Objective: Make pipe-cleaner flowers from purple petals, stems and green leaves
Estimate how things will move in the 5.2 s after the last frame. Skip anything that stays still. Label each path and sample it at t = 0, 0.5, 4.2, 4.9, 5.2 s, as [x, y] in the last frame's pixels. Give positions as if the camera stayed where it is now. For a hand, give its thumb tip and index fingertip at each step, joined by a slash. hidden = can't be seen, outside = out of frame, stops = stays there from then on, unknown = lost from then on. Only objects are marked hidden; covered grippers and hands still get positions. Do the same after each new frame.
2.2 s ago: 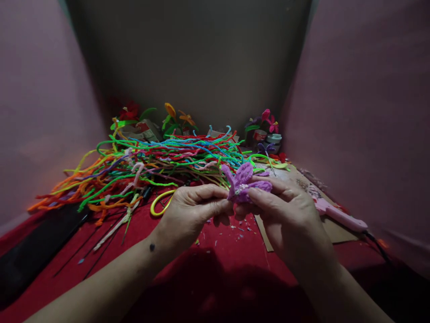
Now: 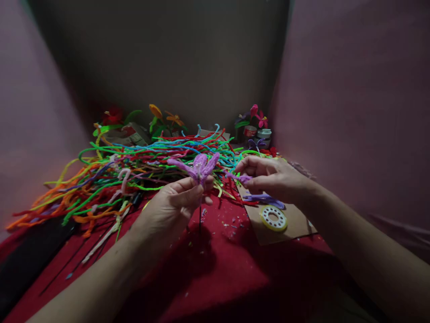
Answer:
purple pipe-cleaner flower on stem: [200, 171] [208, 177] [190, 165] stops
purple pipe-cleaner petal: [243, 179] [226, 189] [213, 175] stops
pink hot glue gun: [319, 206] [319, 206] [273, 196] [269, 197] [266, 197]
left hand: [207, 187]/[210, 181] [215, 194]/[218, 197] [199, 181]/[198, 181] stops
right hand: [245, 185]/[239, 175] [234, 188]/[230, 178] [264, 217]/[254, 184] unknown

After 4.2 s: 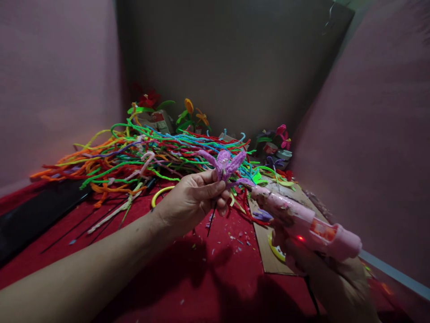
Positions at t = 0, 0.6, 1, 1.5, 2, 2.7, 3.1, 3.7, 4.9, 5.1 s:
purple pipe-cleaner flower on stem: [224, 167] [225, 167] [225, 167] [225, 167] [224, 167] [226, 171] [228, 168] [234, 179] [244, 191] [242, 196]
purple pipe-cleaner petal: [245, 183] [245, 183] [245, 183] [245, 184] [243, 183] [249, 185] [252, 183] [264, 192] [261, 199] [261, 198]
pink hot glue gun: [306, 224] [306, 224] [306, 224] [307, 226] [330, 229] [331, 232] [349, 243] stops
left hand: [229, 185]/[227, 185] [229, 186]/[226, 187] [229, 185]/[227, 187] [230, 187]/[228, 188] [229, 186]/[226, 189] [234, 189]/[226, 190] [232, 187]/[227, 188] [239, 199]/[240, 200] [239, 212]/[243, 203] [237, 217]/[239, 209]

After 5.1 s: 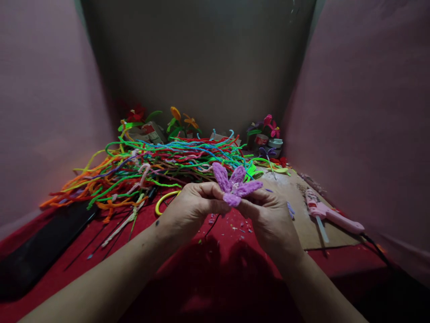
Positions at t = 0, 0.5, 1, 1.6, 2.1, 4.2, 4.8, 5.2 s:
purple pipe-cleaner flower on stem: [232, 188] [231, 202] [236, 187] [240, 193] [236, 190] [221, 178] [212, 167] [222, 173]
purple pipe-cleaner petal: [249, 188] [250, 211] [249, 194] hidden hidden hidden hidden hidden
purple pipe-cleaner petal: hidden hidden hidden hidden hidden hidden [260, 171] [248, 189]
left hand: [230, 208]/[231, 201] [231, 221]/[231, 216] [235, 203]/[238, 206] [237, 210]/[232, 211] [236, 216]/[235, 210] [226, 193]/[220, 205] [224, 185]/[224, 181] [227, 187]/[228, 189]
right hand: [232, 200]/[230, 196] [231, 213]/[232, 211] [239, 203]/[236, 206] [236, 207]/[240, 210] [234, 207]/[234, 206] unknown

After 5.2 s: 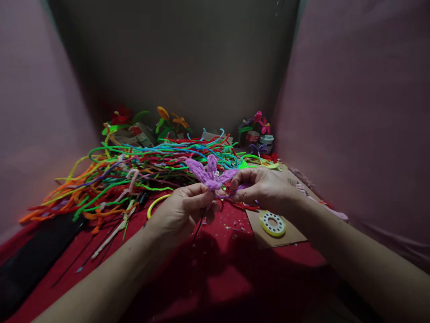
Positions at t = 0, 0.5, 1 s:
purple pipe-cleaner flower on stem: [211, 177] [206, 172] [219, 181]
right hand: [231, 201]/[233, 191] [240, 186]/[238, 183] [238, 192]/[238, 187]

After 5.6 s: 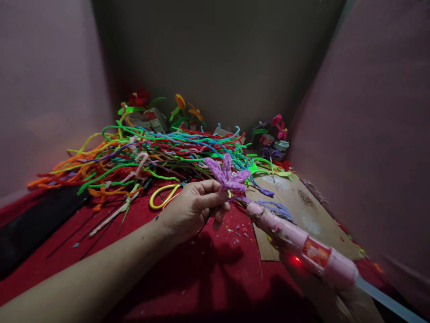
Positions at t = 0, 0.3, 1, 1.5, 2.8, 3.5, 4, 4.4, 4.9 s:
purple pipe-cleaner flower on stem: [227, 177] [226, 177] [220, 169] [221, 173] [237, 189] [240, 203] [242, 217] [246, 190] [242, 193]
purple pipe-cleaner petal: [243, 201] [243, 203] [244, 195] [254, 198] [259, 210] [262, 219] [265, 235] hidden hidden
pink hot glue gun: [304, 244] [314, 226] [321, 213] [351, 225] stops
left hand: [231, 195]/[226, 202] [231, 194]/[226, 201] [229, 191]/[222, 193] [229, 196]/[229, 199] [234, 210]/[229, 216] [239, 222]/[234, 231] [233, 241]/[233, 242] [236, 206]/[237, 213] [236, 205]/[228, 225]

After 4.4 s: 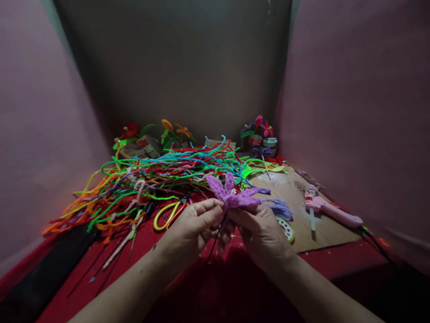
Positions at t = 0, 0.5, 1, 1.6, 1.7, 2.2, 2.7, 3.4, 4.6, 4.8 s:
purple pipe-cleaner flower on stem: [230, 196] [228, 199] [228, 200] [205, 179] [199, 173] [168, 157] [204, 176] [192, 172] [201, 178] [203, 180]
yellow tape roll: [285, 231] [285, 231] [285, 231] [285, 231] [285, 231] [281, 232] [262, 221] [174, 217] hidden hidden
left hand: [224, 212]/[228, 219] [224, 212]/[222, 231] [225, 213]/[219, 232] [208, 194]/[209, 202] [202, 191]/[204, 197] [176, 175]/[174, 177] [204, 191]/[208, 197] [199, 188]/[203, 188] [202, 191]/[209, 193] [204, 192]/[207, 196]
right hand: [228, 213]/[226, 220] [227, 210]/[228, 228] [224, 214]/[217, 234] [269, 201]/[265, 202] [275, 208]/[270, 210] [283, 239]/[273, 231] [279, 219]/[271, 199] [228, 194]/[219, 189] [217, 201]/[217, 204] [215, 199]/[216, 202]

